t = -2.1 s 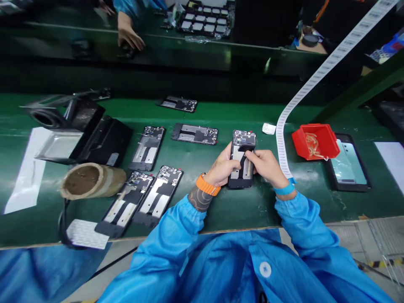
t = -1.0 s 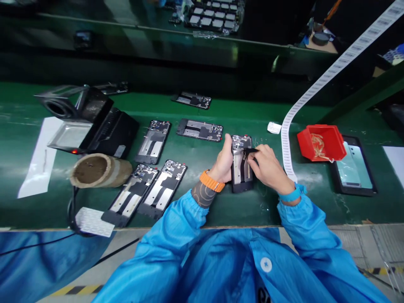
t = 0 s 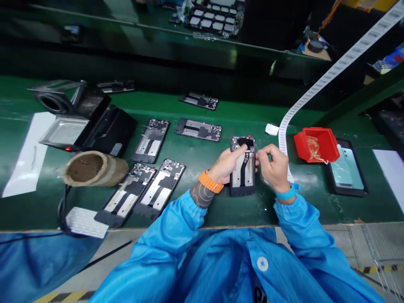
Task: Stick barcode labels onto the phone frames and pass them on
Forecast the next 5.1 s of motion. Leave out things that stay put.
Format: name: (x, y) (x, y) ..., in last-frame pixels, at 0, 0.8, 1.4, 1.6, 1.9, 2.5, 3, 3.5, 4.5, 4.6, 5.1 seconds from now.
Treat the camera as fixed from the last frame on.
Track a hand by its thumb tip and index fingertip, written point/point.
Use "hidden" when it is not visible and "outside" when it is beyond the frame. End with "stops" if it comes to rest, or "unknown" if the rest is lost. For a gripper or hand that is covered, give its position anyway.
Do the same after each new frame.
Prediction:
black phone frame: (242, 166) (232, 162) (244, 165) (257, 167) (251, 161) (277, 146) (239, 53) (243, 54) (258, 60) stops
black phone frame: (200, 100) (200, 100) (200, 100) (200, 100) (200, 100) (200, 100) (200, 100) (200, 100) (293, 153) (294, 154) (291, 150)
left hand: (251, 148)/(252, 152) (219, 127)/(242, 140) (230, 134)/(251, 145) (239, 138)/(253, 151) (220, 131)/(242, 141) (224, 124)/(251, 119) (226, 82)/(230, 78) unknown
right hand: (258, 150)/(260, 157) (249, 169)/(252, 174) (241, 161)/(237, 162) (239, 164)/(239, 167) (280, 151)/(278, 156) (281, 146)/(276, 141) (289, 139)/(284, 138) (276, 146)/(270, 148) (286, 175)/(282, 166) (284, 178)/(280, 167) (284, 177)/(277, 174)

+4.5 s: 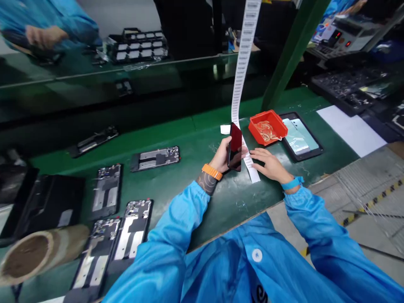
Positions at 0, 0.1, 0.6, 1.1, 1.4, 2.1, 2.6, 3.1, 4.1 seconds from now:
black phone frame: (235, 147) (237, 147) (235, 145) (234, 146) (234, 146) (235, 147) (235, 148) (235, 147) (223, 135)
left hand: (231, 136)/(242, 143) (235, 136)/(244, 144) (235, 136)/(242, 144) (234, 136)/(241, 145) (234, 137)/(242, 145) (234, 137)/(241, 145) (233, 137)/(240, 145) (234, 137)/(242, 144) (213, 128)/(231, 128)
right hand: (253, 164)/(248, 157) (253, 167)/(246, 159) (251, 167)/(247, 166) (252, 170)/(248, 165) (251, 171)/(246, 170) (250, 171)/(247, 171) (254, 175)/(249, 175) (253, 176)/(250, 177) (220, 160)/(223, 159)

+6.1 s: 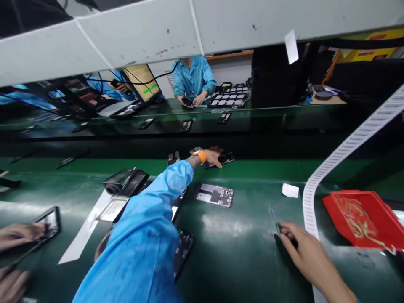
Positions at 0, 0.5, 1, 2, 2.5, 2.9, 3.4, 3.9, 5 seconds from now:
black phone frame: (221, 159) (338, 246) (302, 272) (281, 260) (297, 283) (301, 283) (305, 274) (304, 273) (261, 224)
left hand: (221, 164)/(224, 152) (314, 238)/(309, 201) (298, 211)/(296, 212) (266, 183)/(291, 210) (282, 193)/(306, 220) unknown
right hand: (282, 233)/(277, 227) (312, 220)/(316, 205) (309, 227)/(306, 215) (300, 242)/(303, 248) (290, 237)/(283, 234) (292, 243)/(292, 249) (389, 221)/(386, 223) (322, 279)/(314, 266) (280, 244)/(286, 231)

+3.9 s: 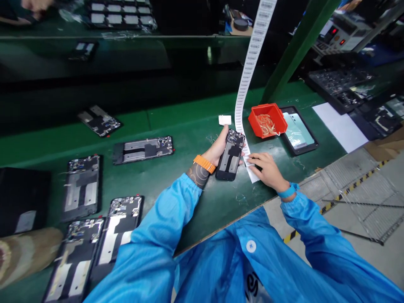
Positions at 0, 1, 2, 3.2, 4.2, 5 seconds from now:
black phone frame: (230, 155) (200, 137) (196, 127) (209, 143) (201, 122) (128, 56)
left hand: (226, 124)/(245, 141) (190, 115)/(203, 125) (160, 101)/(186, 111) (199, 113)/(224, 128) (178, 102)/(193, 103) (124, 59)/(121, 49)
right hand: (249, 166)/(245, 163) (214, 149)/(219, 141) (221, 131)/(223, 131) (228, 130)/(226, 133) (215, 138)/(220, 113) (227, 130)/(236, 103)

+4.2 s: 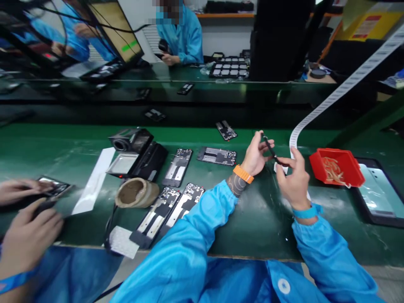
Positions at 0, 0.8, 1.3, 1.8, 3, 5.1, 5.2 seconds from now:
black phone frame: (270, 149) (229, 94) (197, 96) stops
black phone frame: (183, 206) (183, 206) (183, 206) (188, 211) (198, 200) stops
black phone frame: (177, 167) (177, 167) (177, 167) (177, 167) (184, 163) stops
left hand: (258, 131)/(266, 133) (227, 97)/(227, 91) (213, 110)/(215, 108) (205, 207)/(193, 178) (190, 172)/(173, 158) (184, 151)/(177, 148) (185, 151)/(177, 148)
right hand: (277, 165)/(290, 146) (290, 162)/(307, 142) (286, 163)/(300, 144) (284, 167)/(293, 145) (279, 169)/(286, 150) (323, 158)/(325, 157) (322, 160)/(325, 156)

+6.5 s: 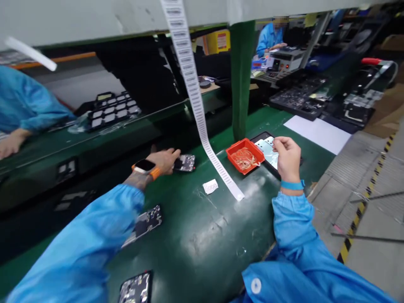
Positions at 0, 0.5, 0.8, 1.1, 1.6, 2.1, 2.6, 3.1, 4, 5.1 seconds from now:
black phone frame: (182, 162) (203, 205) (206, 222) (207, 224) (186, 202) (189, 207) (192, 211) (182, 216) (180, 219) (185, 211)
left hand: (170, 172)/(179, 161) (185, 208)/(198, 194) (195, 232)/(200, 210) (208, 232)/(207, 205) (209, 186)/(190, 181) (200, 187)/(208, 182) (200, 180)/(211, 181) (181, 181)/(212, 183) unknown
right hand: (278, 140)/(277, 140) (264, 153)/(264, 155) (263, 151)/(263, 152) (263, 152)/(262, 143) (205, 183)/(208, 170) (203, 195)/(203, 181) (209, 181)/(217, 178) (209, 189)/(206, 189) (204, 196)/(204, 199) (252, 144)/(253, 144)

